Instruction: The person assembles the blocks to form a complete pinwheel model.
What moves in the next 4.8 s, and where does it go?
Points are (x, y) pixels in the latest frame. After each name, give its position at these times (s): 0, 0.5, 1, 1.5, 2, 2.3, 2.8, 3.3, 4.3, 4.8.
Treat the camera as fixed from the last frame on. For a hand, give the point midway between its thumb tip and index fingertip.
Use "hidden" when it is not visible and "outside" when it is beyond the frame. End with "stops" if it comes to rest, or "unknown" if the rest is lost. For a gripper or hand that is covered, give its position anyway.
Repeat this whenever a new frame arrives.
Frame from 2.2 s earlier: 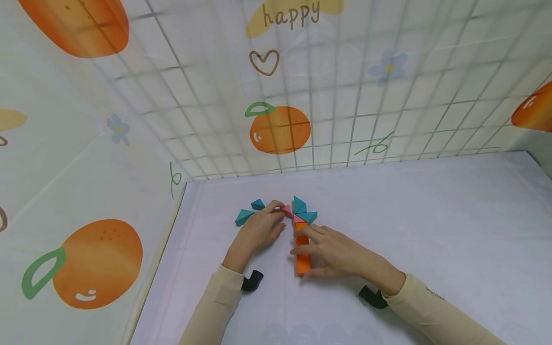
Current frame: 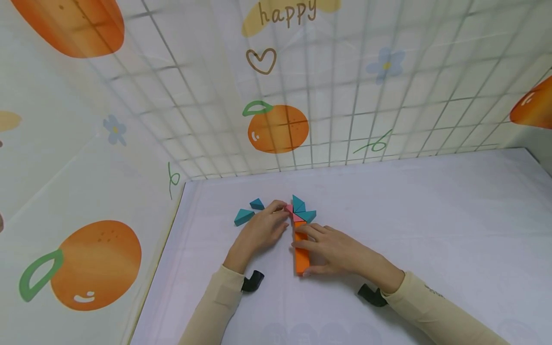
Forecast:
left hand: (288, 219) (288, 220) (288, 220) (289, 220) (284, 216) (285, 217) (287, 218) (287, 219) (289, 220) (255, 206)

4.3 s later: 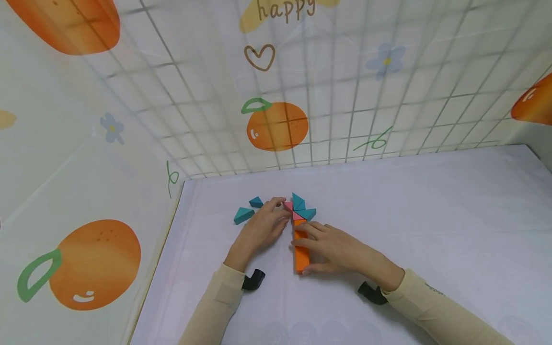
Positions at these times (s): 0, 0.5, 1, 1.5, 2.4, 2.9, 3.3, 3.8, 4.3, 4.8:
large teal triangular block: (242, 215) (242, 215) (242, 215) (246, 213) (265, 212) (269, 212) (269, 212) (272, 211) (274, 211) (278, 211)
left hand: (288, 219) (254, 205) (238, 211) (239, 214) (259, 213) (262, 212) (260, 214) (262, 213) (266, 213) (269, 213)

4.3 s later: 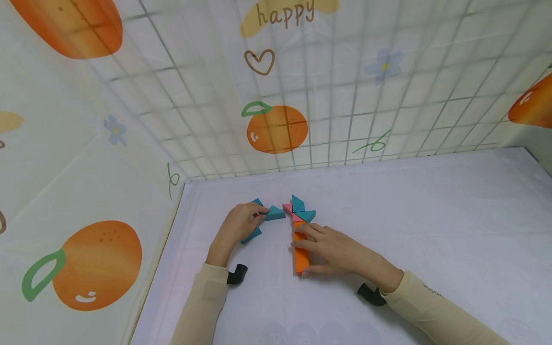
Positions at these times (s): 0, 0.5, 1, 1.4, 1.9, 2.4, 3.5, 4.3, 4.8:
left hand: (266, 214) (269, 215) (271, 215) (272, 215) (273, 215) (274, 214) (282, 213) (265, 203) (257, 205)

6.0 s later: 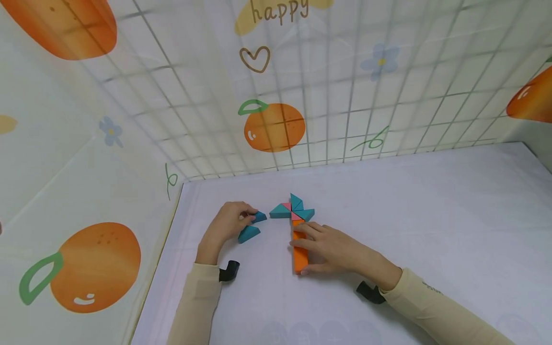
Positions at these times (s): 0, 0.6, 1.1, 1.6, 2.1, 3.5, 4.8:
small blue triangular block: (260, 217) (269, 223) (275, 223) (276, 223) (281, 220) stops
left hand: (255, 215) (263, 223) (269, 224) (269, 223) (274, 222) (280, 221) (243, 212)

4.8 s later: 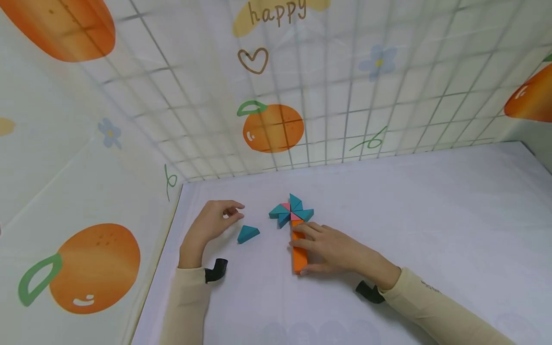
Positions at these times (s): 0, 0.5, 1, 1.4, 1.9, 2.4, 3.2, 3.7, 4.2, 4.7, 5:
large teal triangular block: (248, 233) (248, 233) (250, 233) (258, 235) (263, 235) (268, 235) (277, 236) (283, 233) stops
left hand: (242, 213) (241, 221) (246, 232) (253, 233) (254, 231) (262, 234) (271, 236) (275, 235) (275, 232) (277, 233) (279, 237)

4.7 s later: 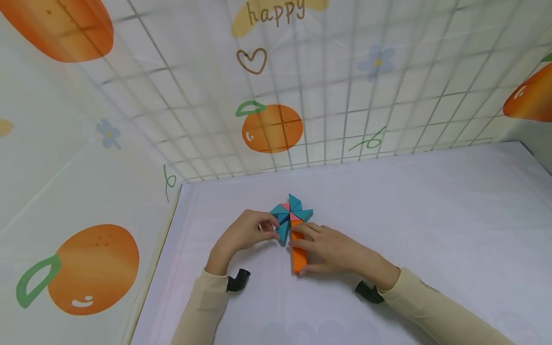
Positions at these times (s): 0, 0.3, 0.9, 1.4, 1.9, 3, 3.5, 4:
left hand: (277, 234) (278, 237) (279, 238) (280, 235) (283, 233) (284, 230) (282, 228) (274, 219)
right hand: (292, 260) (292, 260) (292, 260) (293, 260) (292, 260) (293, 260) (292, 260) (297, 246)

